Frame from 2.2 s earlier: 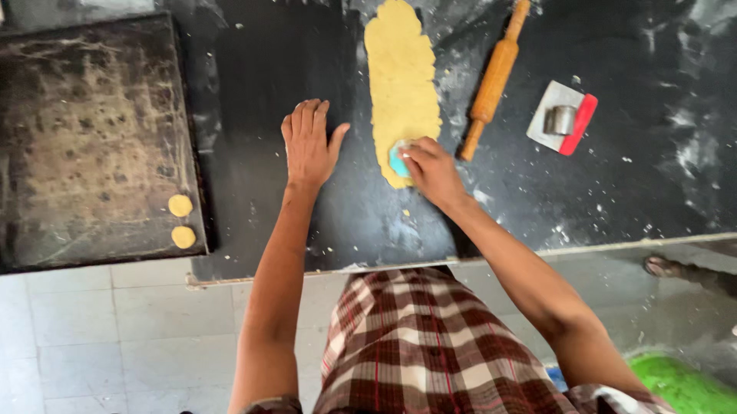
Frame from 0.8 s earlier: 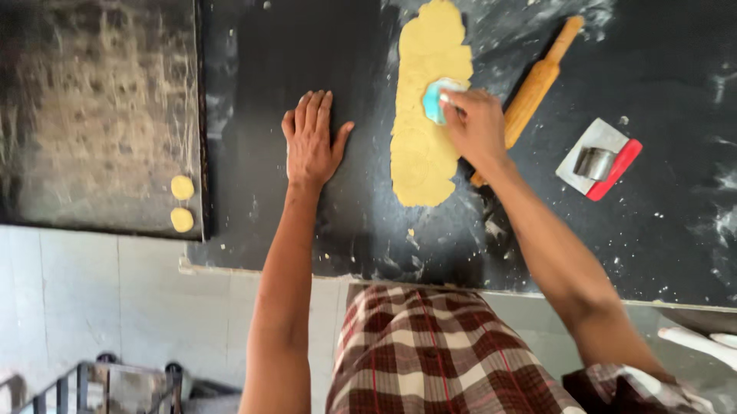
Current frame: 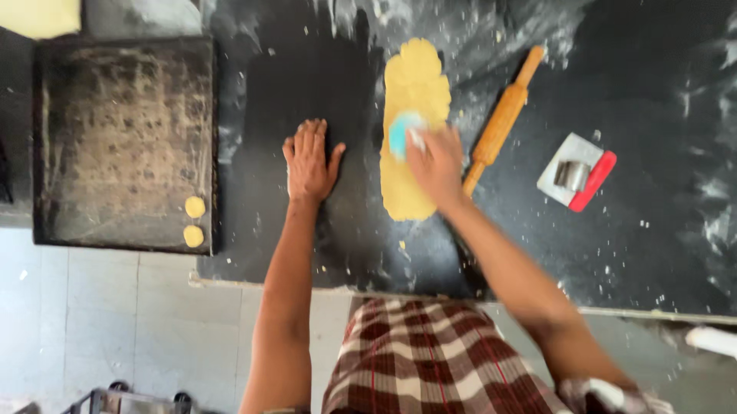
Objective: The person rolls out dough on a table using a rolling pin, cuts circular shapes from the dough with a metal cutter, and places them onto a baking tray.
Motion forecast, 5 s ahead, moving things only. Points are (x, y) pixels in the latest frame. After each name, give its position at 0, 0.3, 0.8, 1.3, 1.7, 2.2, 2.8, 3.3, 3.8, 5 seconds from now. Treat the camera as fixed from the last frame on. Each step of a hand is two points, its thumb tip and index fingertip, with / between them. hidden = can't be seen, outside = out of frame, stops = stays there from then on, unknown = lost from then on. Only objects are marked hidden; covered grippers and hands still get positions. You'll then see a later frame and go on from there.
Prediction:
turquoise plastic dough stamp: (407, 136) (412, 80) (468, 84) stops
round metal cutter: (572, 175) (572, 175) (580, 172) (389, 201) (407, 209) (413, 193) (416, 163) (440, 191) (404, 156) (399, 134)
yellow dough round: hidden hidden hidden hidden hidden hidden (342, 199) (347, 199) (213, 186) hidden
left hand: (342, 148)/(322, 123) (339, 149)/(320, 126) (343, 155)/(328, 130) (387, 199)/(392, 184) (398, 195)/(410, 206) (330, 186)/(326, 168) (345, 213)/(334, 195) (347, 198)/(343, 183) (215, 187)/(207, 173) (225, 172)/(221, 161)
right hand: (409, 146)/(412, 146) (419, 82)/(415, 73) (540, 164)/(569, 149) (390, 215)/(403, 180) (411, 225)/(412, 218) (424, 210)/(410, 192) (418, 175)/(419, 177) (440, 198)/(442, 193) (408, 160)/(402, 156) (401, 129)/(396, 127)

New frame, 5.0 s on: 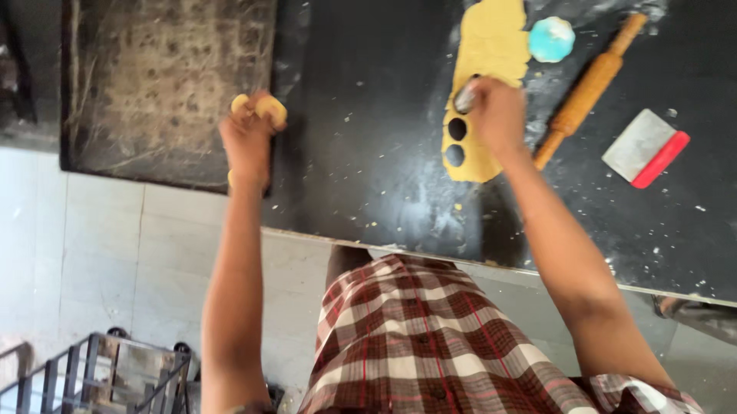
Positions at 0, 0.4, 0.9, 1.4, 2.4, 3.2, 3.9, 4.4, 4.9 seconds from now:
round metal cutter: (468, 97) (304, 59) (377, 85) (510, 83) (512, 56) outside (512, 25) (248, 143) (451, 151)
yellow dough round: (271, 112) (235, 67) (274, 65) stops
yellow dough round: hidden (270, 63) (267, 42) (271, 44) (279, 35) stops
yellow dough round: hidden hidden hidden hidden (269, 11) (282, 1) stops
left hand: (269, 114)/(266, 100) (258, 76)/(244, 52) (296, 69)/(273, 41) (276, 63)/(248, 27) (274, 38)/(265, 12) (275, 27)/(256, 5) (272, 44)/(240, 10) (231, 166)/(228, 156) (242, 161)/(231, 138)
right hand: (476, 91)/(470, 88) (313, 45)/(319, 63) (390, 86)/(391, 87) (515, 90)/(510, 85) (516, 76)/(512, 64) outside (519, 34)/(512, 23) (258, 140)/(262, 137) (463, 163)/(465, 156)

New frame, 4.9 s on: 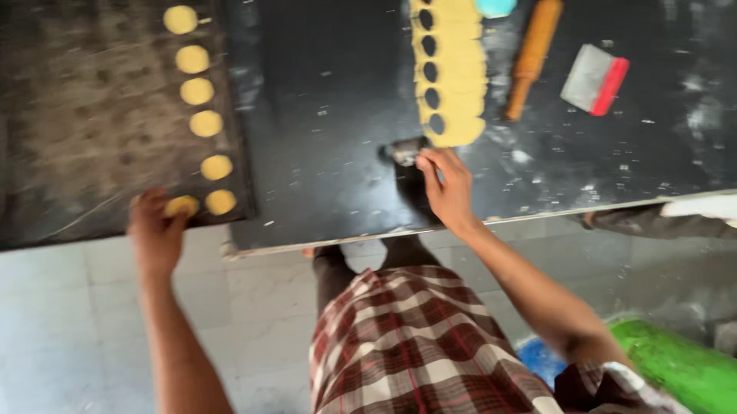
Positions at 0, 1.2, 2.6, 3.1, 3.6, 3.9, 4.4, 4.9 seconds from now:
round metal cutter: (409, 151) (261, 110) (261, 100) (476, 93) (220, 91) (246, 70) (467, 62) (254, 58)
yellow dough round: (181, 207) (197, 206) stops
left hand: (186, 207)/(165, 186) (219, 174)/(201, 164) (205, 150)/(184, 137) (186, 148)/(143, 120) (170, 132)/(151, 118) (201, 116)/(179, 96) (174, 118)/(131, 91) (161, 100)/(145, 86)
right hand: (423, 161)/(424, 153) (277, 119)/(274, 111) (280, 100)/(282, 103) (482, 116)/(475, 106) (229, 77)/(240, 82) (260, 64)/(264, 66) (473, 78)/(466, 66) (258, 36)/(270, 56)

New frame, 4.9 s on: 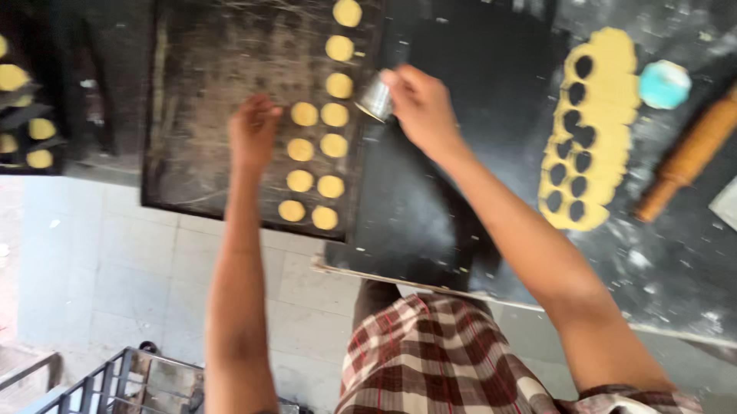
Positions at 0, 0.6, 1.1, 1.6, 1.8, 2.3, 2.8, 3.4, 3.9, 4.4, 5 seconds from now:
round metal cutter: (377, 98) (576, 136) (580, 97) (326, 2) (458, 83) (618, 86) (340, 9) (656, 74) (579, 53) (282, 162) (645, 174)
yellow dough round: (370, 112) (286, 93) (313, 86) stops
yellow dough round: hidden hidden hidden (310, 67) (306, 65) (314, 61) (316, 48) stops
yellow dough round: hidden hidden hidden hidden hidden hidden outside (354, 9) (362, 12) stops
yellow dough round: hidden hidden hidden hidden hidden hidden hidden hidden (568, 63) (293, 193) (267, 190)
left hand: (277, 111)/(266, 97) (282, 96)/(269, 71) (243, 107)/(245, 91) (306, 69)/(294, 49) (308, 71)/(303, 63) (284, 79)/(265, 52) (285, 41)/(279, 27) (296, 51)/(275, 17) (278, 102)/(249, 71) (277, 198)/(267, 185) (300, 178)/(289, 171)
right hand: (387, 80)/(391, 97) (580, 149)/(581, 144) (590, 74)/(590, 93) outside (475, 91)/(479, 89) (620, 97)/(616, 86) outside/(364, 6) (655, 87)/(659, 78) (598, 18)/(597, 52) (282, 150)/(287, 149) (647, 193)/(650, 185)

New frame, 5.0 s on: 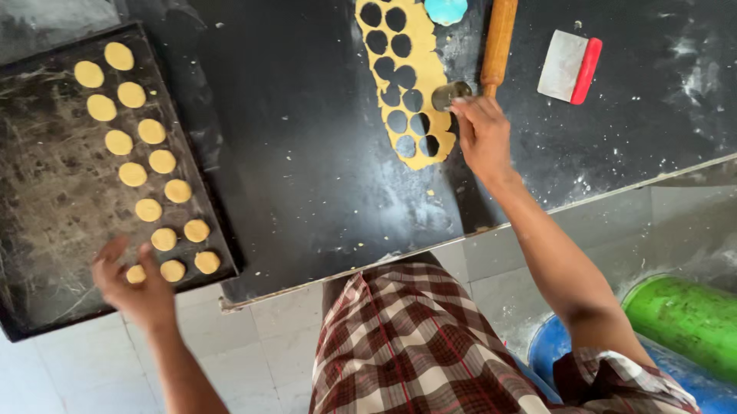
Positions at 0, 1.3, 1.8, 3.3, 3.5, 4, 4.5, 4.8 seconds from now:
round metal cutter: (450, 95) (90, 225) (423, 85) (429, 51) (414, 36) (407, 35) (106, 183) (107, 116)
yellow dough round: hidden (134, 234) (123, 248) (110, 236) stops
yellow dough round: hidden hidden hidden hidden hidden hidden (81, 207) (85, 184)
left hand: (152, 244)/(134, 243) (138, 241)/(116, 232) (124, 246)/(101, 236) (100, 219)/(71, 210) (89, 230)/(41, 219) (85, 244)/(33, 241) (42, 222)/(52, 204) (117, 188)/(83, 173)
right hand: (461, 111)/(458, 103) (77, 215)/(90, 213) (435, 101)/(426, 91) (438, 66)/(431, 56) (430, 55)/(421, 42) (418, 45)/(410, 40) (106, 164)/(134, 170) (118, 103)/(126, 106)

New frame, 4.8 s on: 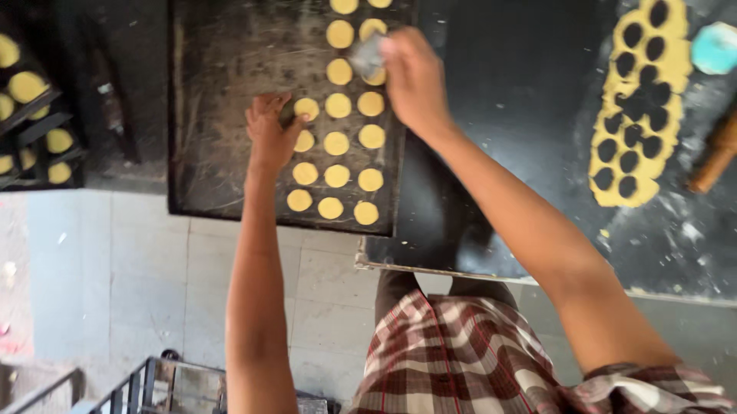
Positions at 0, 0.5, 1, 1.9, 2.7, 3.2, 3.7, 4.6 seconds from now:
round metal cutter: (370, 55) (722, 69) (675, 54) (495, 92) outside stops
wooden rolling pin: (720, 155) (720, 155) (720, 155) (720, 155) outside outside stops
yellow dough sheet: (639, 101) (639, 101) (639, 101) (639, 101) (654, 81) (643, 98) (632, 114) (603, 76)
yellow dough round: (306, 109) (302, 103) (312, 78) stops
yellow dough round: hidden hidden hidden (313, 82) (314, 31) stops
left hand: (303, 119)/(285, 94) (274, 119)/(254, 94) (259, 143)/(220, 118) (325, 94)/(296, 49) (633, 177)/(664, 138) unknown
right hand: (387, 47)/(388, 51) (724, 90)/(726, 79) (682, 70)/(675, 59) (514, 91)/(515, 99) (693, 137)/(721, 109) unknown

